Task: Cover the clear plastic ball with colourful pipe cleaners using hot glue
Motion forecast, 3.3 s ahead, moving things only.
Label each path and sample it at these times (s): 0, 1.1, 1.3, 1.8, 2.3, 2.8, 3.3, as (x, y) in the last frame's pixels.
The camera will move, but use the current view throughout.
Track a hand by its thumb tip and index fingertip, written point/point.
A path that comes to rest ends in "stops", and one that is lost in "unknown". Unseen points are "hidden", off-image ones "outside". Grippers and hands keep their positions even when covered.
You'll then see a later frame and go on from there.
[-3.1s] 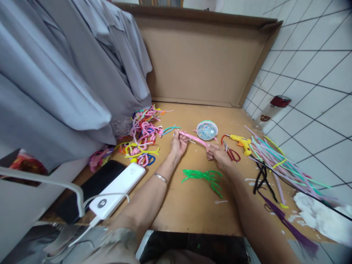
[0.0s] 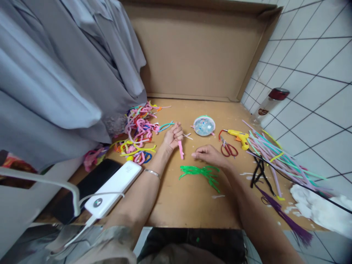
pink pipe cleaner bundle: (180, 147) (188, 144) (188, 143) (189, 144) (185, 145) (183, 147) (194, 146)
left hand: (177, 124)/(179, 126) (201, 141)/(201, 145) (201, 142)/(201, 145) (201, 140)/(202, 143) (201, 143)/(201, 147) (202, 144)/(204, 146) (204, 139)/(205, 144)
right hand: (191, 156)/(196, 162) (205, 141)/(202, 141) (205, 142)/(203, 143) (204, 140)/(202, 145) (205, 144)/(203, 145) (206, 143)/(205, 145) (207, 139)/(205, 142)

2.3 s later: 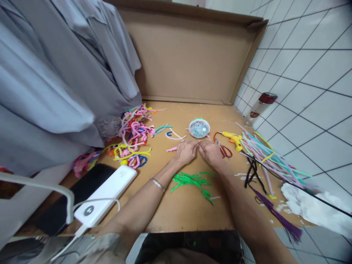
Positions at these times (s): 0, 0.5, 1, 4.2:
pink pipe cleaner bundle: (180, 147) (179, 149) (189, 147) (208, 146)
left hand: (196, 145)/(197, 149) (198, 145)/(199, 147) (199, 141)/(201, 146) (204, 151)/(203, 154)
right hand: (201, 146)/(199, 147) (202, 145)/(201, 147) (202, 141)/(201, 144) (225, 128)/(223, 140)

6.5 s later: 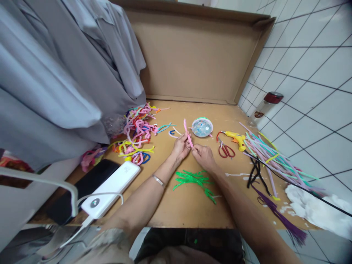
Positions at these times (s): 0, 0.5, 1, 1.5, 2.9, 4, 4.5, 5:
pink pipe cleaner bundle: (188, 136) (186, 140) (185, 139) (183, 140) (183, 142) (183, 145) (181, 143) (178, 145)
left hand: (191, 131)/(188, 135) (188, 131)/(185, 135) (186, 129)/(185, 130) (183, 131)/(182, 132) (183, 131)/(180, 132) unknown
right hand: (193, 149)/(192, 154) (191, 151)/(192, 157) (189, 152)/(192, 159) (188, 153)/(191, 159) (187, 154)/(192, 160) (185, 156)/(190, 162) (184, 154)/(187, 161) (184, 154)/(186, 161)

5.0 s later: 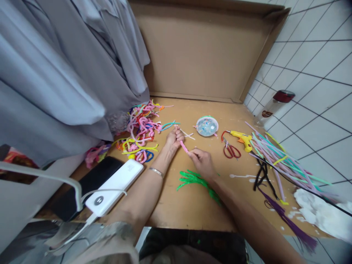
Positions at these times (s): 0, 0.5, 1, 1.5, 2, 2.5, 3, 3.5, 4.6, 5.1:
pink pipe cleaner bundle: (183, 144) (192, 148) (195, 149) (195, 154) (194, 154) (195, 153) (195, 152) (197, 152) stops
left hand: (177, 126)/(178, 129) (201, 135)/(201, 139) (205, 142)/(205, 148) (208, 142)/(202, 145) (207, 143)/(204, 145) (206, 142)/(202, 144) (207, 142)/(203, 144) (209, 140)/(205, 143) (210, 140)/(205, 144) (212, 143)/(206, 145)
right hand: (189, 153)/(191, 162) (208, 140)/(204, 142) (208, 140)/(207, 142) (208, 141)/(210, 144) (211, 138)/(214, 144) (207, 140)/(208, 143) (206, 141)/(208, 144) (207, 141)/(208, 142) (209, 139)/(210, 144) (212, 141)/(211, 143)

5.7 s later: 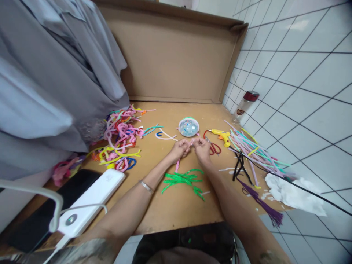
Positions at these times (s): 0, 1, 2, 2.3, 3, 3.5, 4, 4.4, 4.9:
pink pipe cleaner bundle: (180, 156) (180, 155) (176, 147) stops
yellow hot glue gun: (222, 135) (221, 134) (201, 131) stops
left hand: (194, 142)/(188, 146) (192, 140)/(187, 146) (178, 132)/(177, 138) stops
right hand: (193, 139)/(193, 144) (218, 136)/(228, 137) (200, 137)/(207, 133) stops

